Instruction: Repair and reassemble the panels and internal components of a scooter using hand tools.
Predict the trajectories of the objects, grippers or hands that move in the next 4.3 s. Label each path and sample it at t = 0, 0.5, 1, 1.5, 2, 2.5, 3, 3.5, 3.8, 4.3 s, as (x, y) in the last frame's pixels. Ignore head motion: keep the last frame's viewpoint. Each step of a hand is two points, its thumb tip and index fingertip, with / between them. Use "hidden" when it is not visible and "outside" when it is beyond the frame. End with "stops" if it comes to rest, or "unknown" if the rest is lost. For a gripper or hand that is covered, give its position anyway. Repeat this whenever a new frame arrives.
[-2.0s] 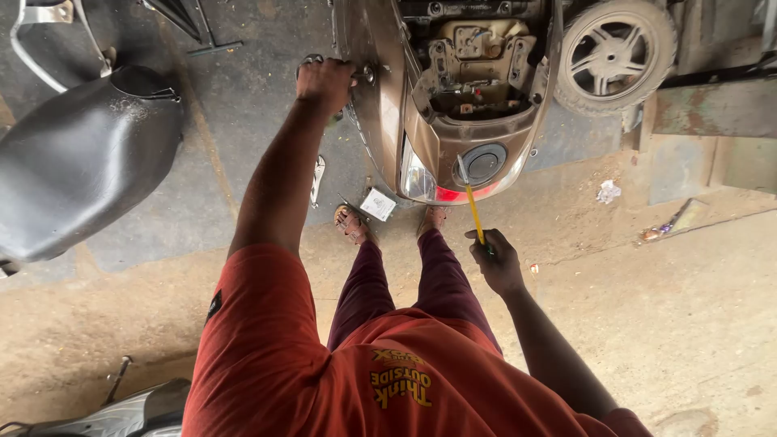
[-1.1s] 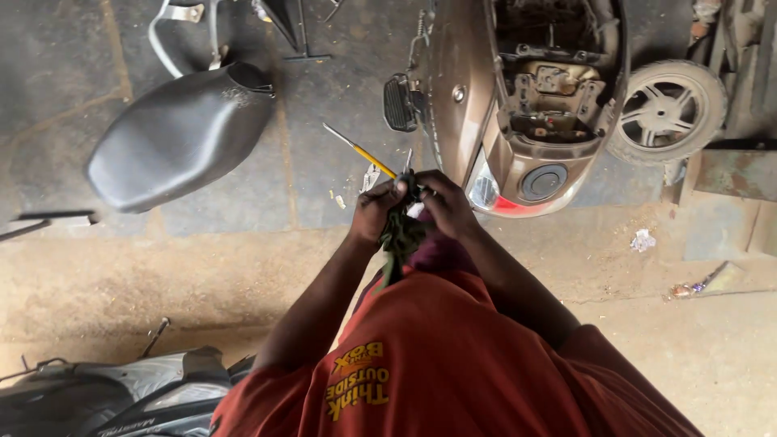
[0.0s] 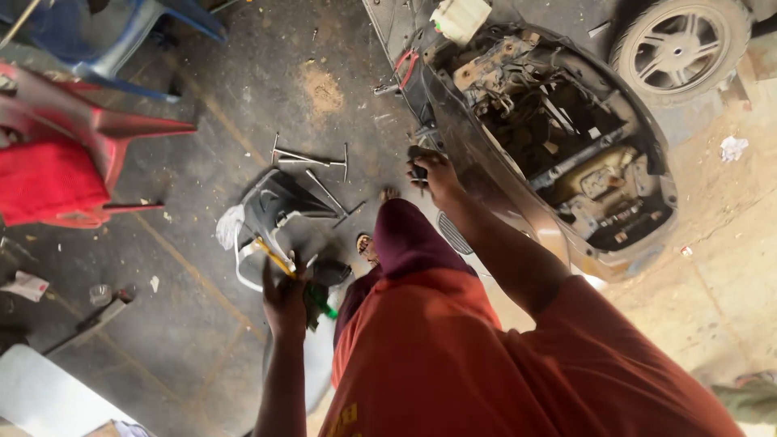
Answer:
yellow screwdriver with green handle: (282, 263) (314, 178) (413, 81) (468, 81) (532, 121) (532, 121) (532, 121) (532, 121) (532, 121) hidden
green cloth rag: (312, 303) (311, 264) (364, 167) (318, 301) (448, 300) (508, 329) (490, 350) (482, 342) (497, 345) (526, 344)
scooter key with black head: (418, 164) (404, 62) (441, 79) (486, 99) (538, 123) (538, 123) (538, 123) hidden hidden hidden
left hand: (303, 274)/(272, 254) (309, 238)/(302, 233) (362, 150)/(348, 158) (323, 295)/(313, 287) (461, 295)/(455, 276) (512, 311)/(515, 299) (508, 338)/(488, 333) (499, 321)/(484, 313) (510, 329)/(507, 325) (531, 332)/(518, 325)
right hand: (417, 158)/(416, 150) (404, 76)/(405, 76) (399, 109)/(395, 118) (439, 109)/(453, 105) (445, 289)/(436, 275) (515, 347)/(522, 333) (581, 360)/(588, 342) (550, 373)/(545, 367) (604, 400)/(596, 392) (626, 278)/(612, 268)

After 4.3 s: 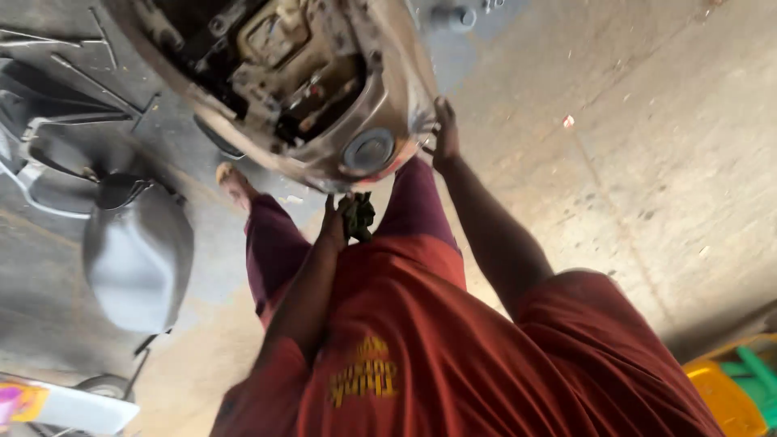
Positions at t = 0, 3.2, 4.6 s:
green cloth rag: (357, 216) (327, 109) (289, 195)
left hand: (353, 201)/(354, 198) (393, 81)/(373, 78) (336, 176)/(307, 163)
right hand: (442, 107)/(442, 102) (358, 32)/(360, 5) (385, 60)/(387, 40)

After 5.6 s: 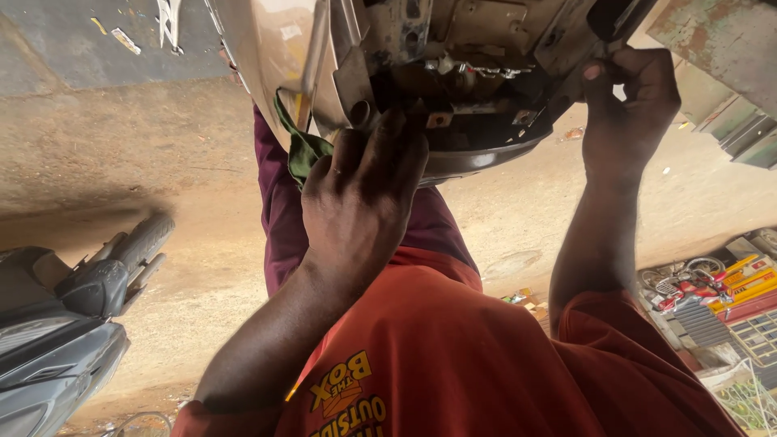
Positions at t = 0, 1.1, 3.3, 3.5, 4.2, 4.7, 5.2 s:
yellow screwdriver with green handle: hidden hidden hidden outside (399, 262) (452, 260) (530, 253)
green cloth rag: (303, 148) hidden hidden outside (343, 289) (407, 256) (488, 258)
left hand: (396, 149)/(415, 115) (381, 136)/(350, 133) unknown
right hand: (590, 71)/(606, 69) (578, 121)/(597, 115) unknown

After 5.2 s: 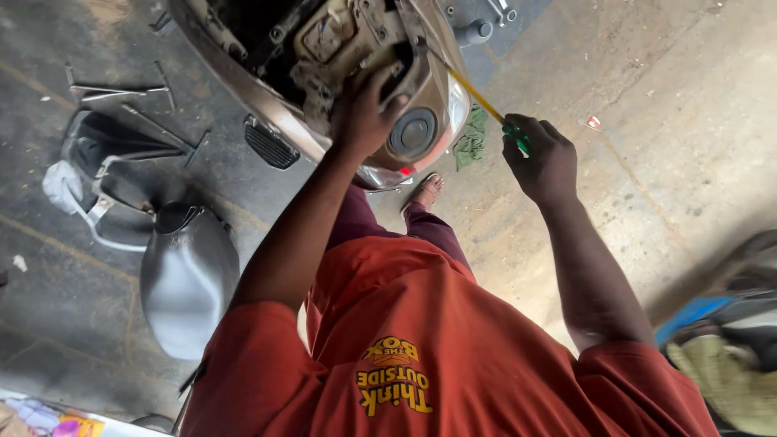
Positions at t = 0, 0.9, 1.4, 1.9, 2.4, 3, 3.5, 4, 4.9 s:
yellow screwdriver with green handle: (478, 98) (476, 65) (491, 64) (470, 62) (465, 70) (470, 61) (463, 59) (456, 48) (469, 41)
left hand: (403, 97)/(388, 64) (467, 91)/(461, 81) (489, 44)/(493, 40) (472, 46)/(484, 47) (480, 56)/(490, 55) (482, 54)/(494, 51) (481, 47)/(491, 53) (376, 23)/outside (389, 34)/outside
right hand: (507, 135)/(511, 115) (516, 85)/(528, 80) (502, 107)/(517, 74) (473, 99)/(484, 68) (468, 104)/(475, 70) (504, 75)/(512, 97) (456, 95)/(478, 63) (492, 58)/(506, 55) (501, 56)/(509, 43)

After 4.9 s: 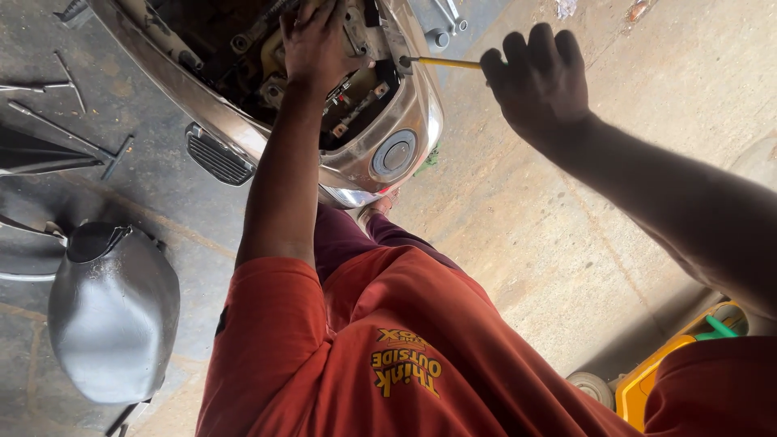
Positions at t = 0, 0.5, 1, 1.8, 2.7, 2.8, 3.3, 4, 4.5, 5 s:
yellow screwdriver with green handle: (464, 64) (463, 67) (460, 74) (449, 80) (441, 77) (439, 81) (441, 80) (437, 74) (399, 207) (368, 211)
left hand: (367, 62)/outside (365, 60)/outside (363, 56)/outside (382, 21)/outside unknown
right hand: (492, 76)/(499, 64) (490, 84)/(500, 65) (474, 79)/(484, 64) (477, 105)/(492, 87) (463, 89)/(481, 81) (465, 106)/(477, 89) (465, 91)/(481, 83) (451, 70)/(480, 83) (440, 251)/(428, 230) (411, 241)/(403, 222)

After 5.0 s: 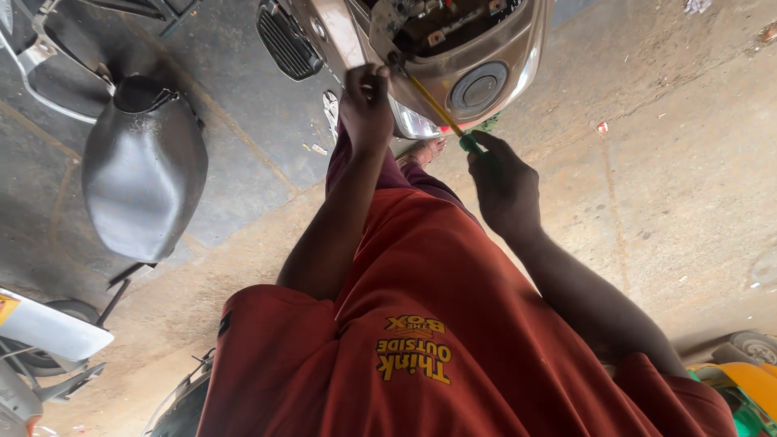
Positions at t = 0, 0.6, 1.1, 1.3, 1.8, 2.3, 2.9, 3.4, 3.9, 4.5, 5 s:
yellow screwdriver with green handle: (439, 110) (453, 112) (461, 139) (459, 147) (455, 145) (467, 131) (467, 134) (469, 133) (466, 131) (466, 136) (451, 154)
left hand: (394, 76)/(392, 72) (408, 41)/(389, 37) (416, 70)/(399, 61) (418, 65)/(401, 56) (430, 24)/(422, 14) (419, 81)/(423, 53) (419, 81)/(420, 56) (417, 82)/(419, 54) (418, 79)/(421, 52) (432, 116)/(433, 119) (440, 133)/(446, 137)
right hand: (471, 161)/(471, 137) (476, 159)/(480, 148) (478, 162)/(488, 141) (481, 166)/(491, 147) (471, 175)/(477, 175) (489, 160)/(488, 161) (482, 167)/(476, 167) (487, 153)/(480, 167) (475, 152)/(487, 164) (479, 155)/(488, 159) (461, 166)/(479, 166)

